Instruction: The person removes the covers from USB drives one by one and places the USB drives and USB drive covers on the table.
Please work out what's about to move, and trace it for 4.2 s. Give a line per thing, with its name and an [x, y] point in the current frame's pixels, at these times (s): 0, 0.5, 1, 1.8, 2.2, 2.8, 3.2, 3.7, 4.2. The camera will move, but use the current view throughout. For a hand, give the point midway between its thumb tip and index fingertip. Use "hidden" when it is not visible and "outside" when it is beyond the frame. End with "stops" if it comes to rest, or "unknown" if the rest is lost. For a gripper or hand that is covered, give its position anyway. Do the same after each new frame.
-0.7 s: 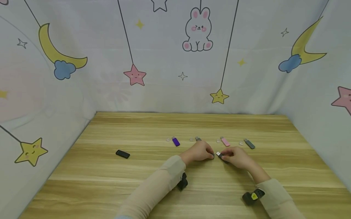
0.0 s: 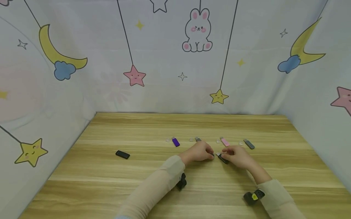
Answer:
left hand: [210, 155] [203, 149] [187, 142] [154, 137] [139, 138] [128, 142] [123, 147] [122, 150] [123, 152]
right hand: [218, 152] [210, 144] [191, 140] [156, 139] [141, 143] [133, 144] [129, 148] [126, 150] [126, 153]

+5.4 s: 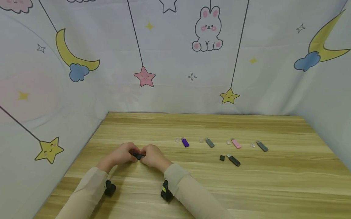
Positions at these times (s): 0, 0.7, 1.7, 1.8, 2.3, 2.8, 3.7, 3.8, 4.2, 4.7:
black USB drive: [137, 156] [142, 156] [173, 153] [175, 154] [191, 158] [200, 165] [205, 174] [204, 175] [206, 180] [204, 183]
black USB drive cover: [141, 157] hidden [178, 152] [180, 153] [196, 155] [204, 161] [203, 167] [202, 169] [201, 174] [199, 180]
left hand: [137, 156] [140, 156] [169, 156] [172, 157] [186, 161] [195, 168] [200, 175] [200, 175] [201, 176] [199, 183]
right hand: [138, 157] [142, 156] [171, 152] [174, 153] [188, 157] [196, 168] [200, 171] [199, 172] [199, 177] [198, 183]

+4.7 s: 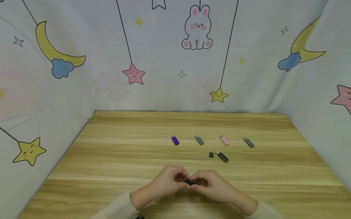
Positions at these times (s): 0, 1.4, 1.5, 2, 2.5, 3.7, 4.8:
black USB drive: [191, 183] [197, 184] [197, 181] [200, 159] [195, 154] [189, 156] [189, 157]
black USB drive cover: [186, 181] [186, 182] [184, 178] [180, 165] [179, 158] [178, 154] [178, 155]
left hand: [187, 183] [185, 184] [184, 180] [179, 166] [178, 159] [175, 153] [175, 154]
right hand: [186, 184] [187, 184] [188, 181] [191, 159] [190, 152] [183, 152] [183, 154]

